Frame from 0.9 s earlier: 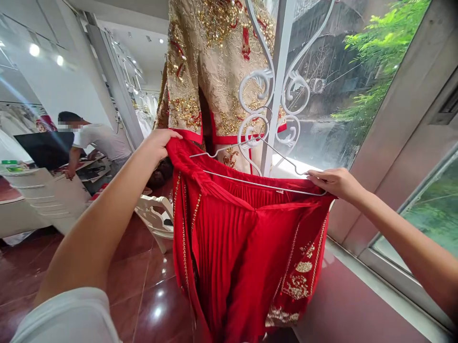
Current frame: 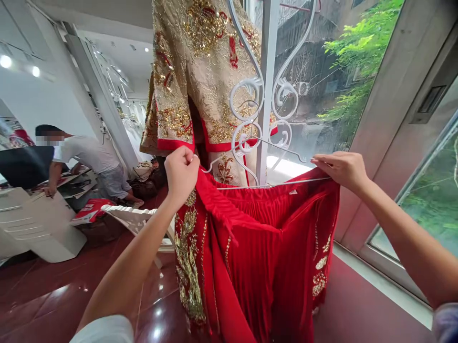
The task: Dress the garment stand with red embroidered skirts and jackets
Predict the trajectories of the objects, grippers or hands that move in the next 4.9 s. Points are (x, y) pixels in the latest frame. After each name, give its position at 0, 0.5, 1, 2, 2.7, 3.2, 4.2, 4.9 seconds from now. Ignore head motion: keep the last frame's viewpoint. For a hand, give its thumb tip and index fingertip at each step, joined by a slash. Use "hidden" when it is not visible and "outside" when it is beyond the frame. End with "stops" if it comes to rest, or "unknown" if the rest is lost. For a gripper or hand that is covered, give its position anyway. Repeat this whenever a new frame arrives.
red embroidered pleated skirt: (258, 252) (255, 255) (259, 254) (253, 253) (248, 252) (230, 259) (245, 251) (241, 253)
white wire hanger: (259, 160) (252, 168) (259, 169) (254, 167) (236, 167) (238, 167) (243, 168) (243, 168)
left hand: (194, 159)/(189, 165) (234, 188)/(228, 185) (271, 196)/(272, 188) (234, 190)/(227, 186) (180, 158)/(179, 162) (138, 114)/(143, 122) (197, 175)/(200, 177) (185, 184)/(185, 174)
right hand: (312, 161)/(311, 161) (300, 166)/(303, 169) (306, 147)/(315, 152) (286, 162)/(288, 163) (230, 152)/(246, 158) (228, 148)/(244, 159) (288, 178)/(278, 174) (306, 178)/(297, 183)

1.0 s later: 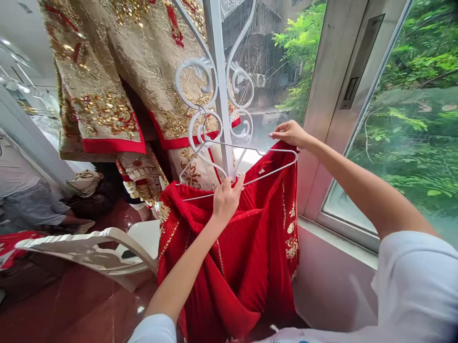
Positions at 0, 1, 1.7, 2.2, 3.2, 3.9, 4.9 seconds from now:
red embroidered pleated skirt: (236, 248) (229, 250) (223, 251) (205, 264) (220, 250) (217, 254) (225, 245)
white wire hanger: (225, 162) (219, 161) (199, 164) (202, 163) (208, 163) stops
left hand: (241, 188)/(240, 180) (199, 189)/(191, 186) (118, 162)/(117, 167) (14, 100)/(28, 113) (151, 179)/(157, 181) (135, 193)/(133, 180) (229, 192)/(230, 194)
right hand: (266, 135)/(275, 140) (249, 152)/(251, 153) (188, 147)/(208, 152) (184, 144)/(205, 154) (253, 168)/(244, 165) (269, 165)/(262, 171) (261, 130)/(262, 147)

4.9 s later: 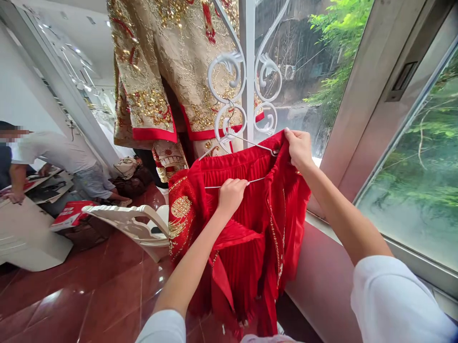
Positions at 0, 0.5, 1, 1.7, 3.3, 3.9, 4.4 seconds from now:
red embroidered pleated skirt: (240, 233) (241, 237) (236, 236) (240, 236) (231, 235) (233, 234) (239, 232)
left hand: (247, 185)/(247, 187) (215, 181)/(208, 168) unknown
right hand: (286, 125)/(285, 143) (288, 152)/(279, 146) (302, 156)/(302, 171) (290, 208)/(287, 215) (283, 158)/(293, 164) (286, 155)/(293, 162) (303, 135)/(304, 141)

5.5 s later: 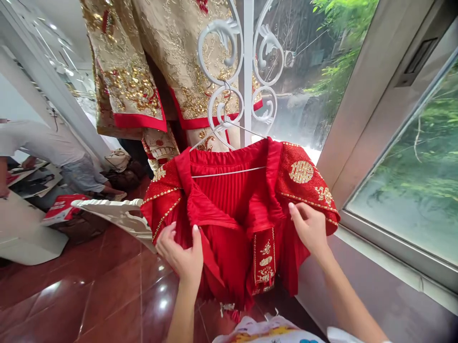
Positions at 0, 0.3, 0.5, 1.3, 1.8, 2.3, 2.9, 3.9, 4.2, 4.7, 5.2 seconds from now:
red embroidered pleated skirt: (240, 219) (241, 218) (238, 217) (243, 209) (245, 206) (245, 205) (244, 204) (244, 210) (241, 213) stops
left hand: (195, 225)/(179, 217) (206, 224)/(202, 226) (198, 214)/(199, 229) (239, 248)/(243, 259) (226, 230)/(229, 229) (223, 230)/(216, 223) (159, 251)/(172, 244) (182, 200)/(181, 207) (192, 207)/(189, 220) (230, 202)/(226, 209) (212, 187)/(203, 203)
right hand: (288, 205)/(290, 217) (271, 214)/(278, 225) (258, 215)/(272, 231) (230, 238)/(230, 242) (229, 240)/(230, 243) (227, 240)/(228, 244) (232, 238)/(232, 240) (268, 203)/(265, 210) (261, 201)/(265, 208) (241, 197)/(246, 195) (248, 189)/(252, 194)

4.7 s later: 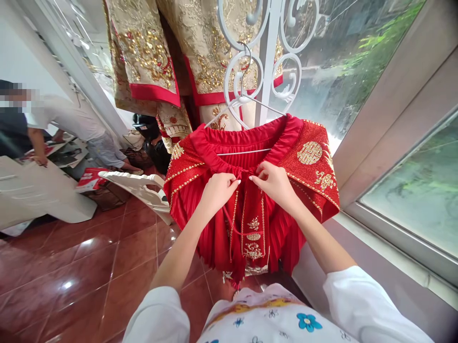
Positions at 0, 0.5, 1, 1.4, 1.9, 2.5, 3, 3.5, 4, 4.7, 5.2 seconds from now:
left hand: (239, 182)/(235, 188) (223, 165)/(213, 179) (211, 161)/(213, 160) (250, 166)/(244, 165) (243, 172)/(242, 174) (236, 169)/(231, 172) (234, 167)/(227, 167) (234, 169)/(224, 168) (237, 168)/(229, 171) (241, 164)/(243, 156) (241, 167)/(242, 168)
right hand: (251, 178)/(256, 176) (259, 170)/(262, 175) (261, 179)/(264, 186) (245, 161)/(237, 158) (247, 164)/(243, 168) (260, 167)/(260, 171) (257, 168)/(259, 169) (260, 173)/(264, 173) (269, 164)/(289, 174) (264, 167)/(261, 162) (244, 171)/(245, 172)

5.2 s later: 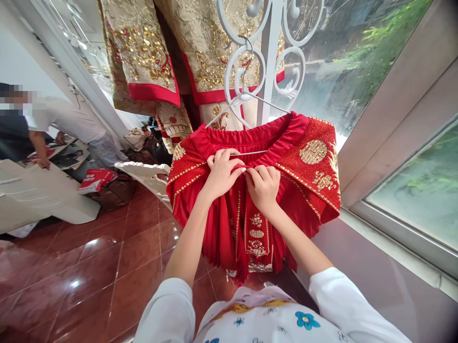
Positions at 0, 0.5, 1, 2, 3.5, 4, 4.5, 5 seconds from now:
red embroidered pleated skirt: (250, 192) (250, 192) (250, 190) (251, 188) (254, 182) (252, 183) (252, 184) (251, 187)
left hand: (244, 168)/(245, 169) (244, 167)/(243, 169) (234, 169)/(234, 168) (241, 209)/(242, 203) (240, 235)/(242, 232) (243, 236)/(243, 236) (241, 229)/(236, 224) (247, 207)/(246, 208)
right hand: (247, 172)/(248, 173) (253, 179)/(250, 187) (256, 181)/(259, 182) (246, 205)/(255, 205) (245, 232)/(245, 234) (245, 236)/(247, 241) (242, 199)/(242, 206) (243, 192)/(242, 198)

